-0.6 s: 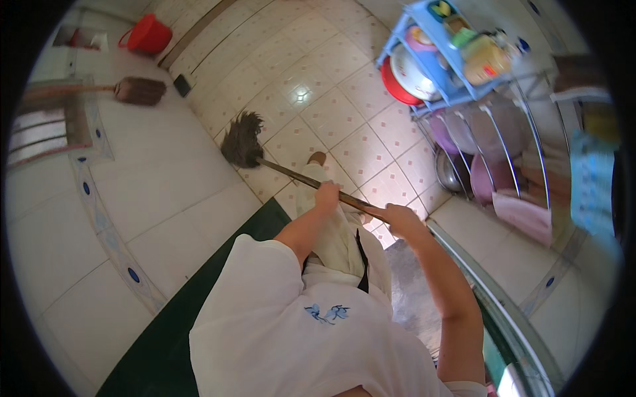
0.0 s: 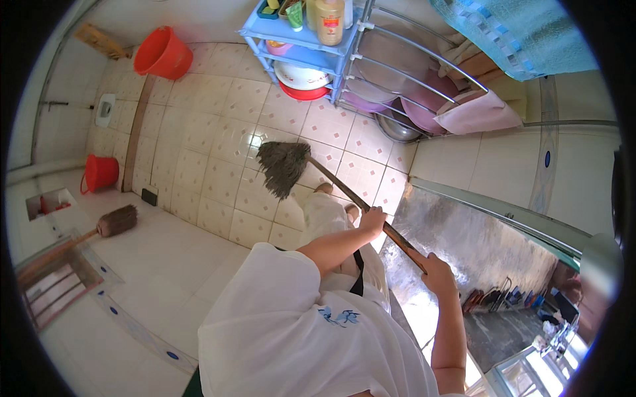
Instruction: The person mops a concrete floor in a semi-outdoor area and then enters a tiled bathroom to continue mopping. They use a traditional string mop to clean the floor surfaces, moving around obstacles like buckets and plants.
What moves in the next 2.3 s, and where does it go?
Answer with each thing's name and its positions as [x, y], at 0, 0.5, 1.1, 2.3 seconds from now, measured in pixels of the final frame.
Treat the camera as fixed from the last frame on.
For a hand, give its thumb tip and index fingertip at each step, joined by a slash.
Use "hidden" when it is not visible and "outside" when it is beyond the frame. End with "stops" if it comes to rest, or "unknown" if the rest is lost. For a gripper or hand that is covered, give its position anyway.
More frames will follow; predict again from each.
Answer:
string mop with wooden handle: [338, 185] [314, 155] [344, 183] [392, 216]
left hand: [381, 221]/[382, 220] [334, 183]/[335, 182] [350, 215]/[347, 216] [378, 257]/[382, 256]
right hand: [429, 273]/[413, 249] [366, 234]/[351, 203] [371, 276]/[372, 247] [397, 316]/[404, 291]

